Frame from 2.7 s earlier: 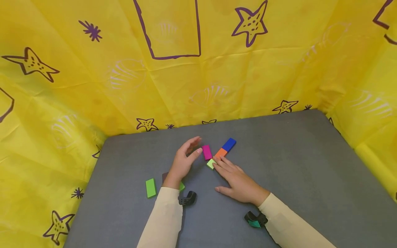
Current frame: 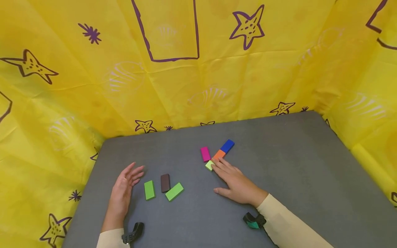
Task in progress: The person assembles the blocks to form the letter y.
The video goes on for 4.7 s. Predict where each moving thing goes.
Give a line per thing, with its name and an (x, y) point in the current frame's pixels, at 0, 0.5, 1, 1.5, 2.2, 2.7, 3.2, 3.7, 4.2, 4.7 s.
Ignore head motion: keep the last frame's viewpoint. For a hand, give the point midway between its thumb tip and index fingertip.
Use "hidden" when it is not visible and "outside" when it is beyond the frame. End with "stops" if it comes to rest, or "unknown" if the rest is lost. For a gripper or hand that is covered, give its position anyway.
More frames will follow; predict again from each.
green block: (150, 190) (149, 189) (148, 184) (142, 180) (140, 177) (142, 175) (144, 171) (156, 160) (169, 150) (183, 143)
left hand: (125, 170) (143, 180) (146, 182) (140, 180) (138, 178) (138, 176) (141, 171) (154, 159) (167, 151) (182, 144)

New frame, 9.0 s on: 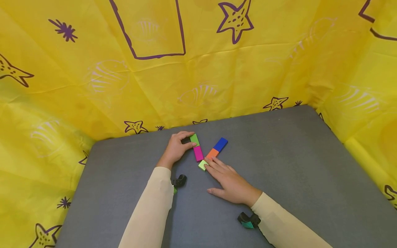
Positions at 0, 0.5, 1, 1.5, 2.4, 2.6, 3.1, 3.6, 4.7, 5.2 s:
left hand: (193, 138) (193, 138) (193, 138) (189, 133) (161, 131) (152, 136) (131, 151) (138, 169) (154, 180) (152, 182)

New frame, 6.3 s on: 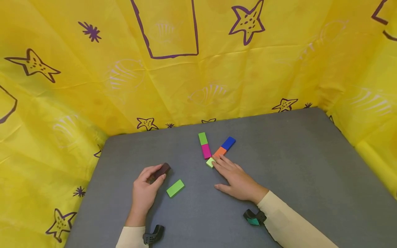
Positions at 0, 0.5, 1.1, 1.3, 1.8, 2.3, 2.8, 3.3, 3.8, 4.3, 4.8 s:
dark brown block: (161, 172) (171, 170) (189, 167) (193, 168) (201, 170) (203, 171) stops
left hand: (160, 172) (171, 171) (190, 169) (194, 169) (200, 170) (203, 172) (200, 174) (200, 174) (200, 174) (201, 174) (188, 161)

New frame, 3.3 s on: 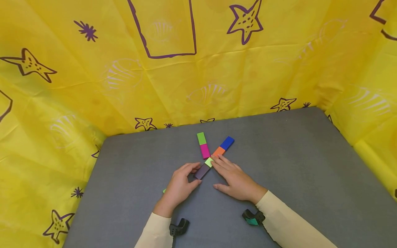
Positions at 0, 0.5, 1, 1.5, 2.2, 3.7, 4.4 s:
left hand: (199, 174) (199, 174) (199, 174) (186, 161) (151, 156) (163, 187) (167, 191)

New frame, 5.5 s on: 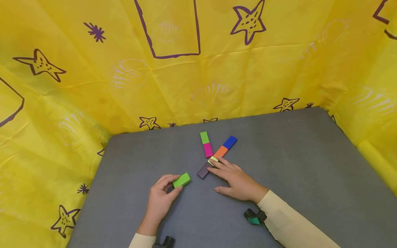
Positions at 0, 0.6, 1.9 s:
green block: (182, 180) (190, 182) (194, 183)
left hand: (179, 184) (188, 185) (191, 187)

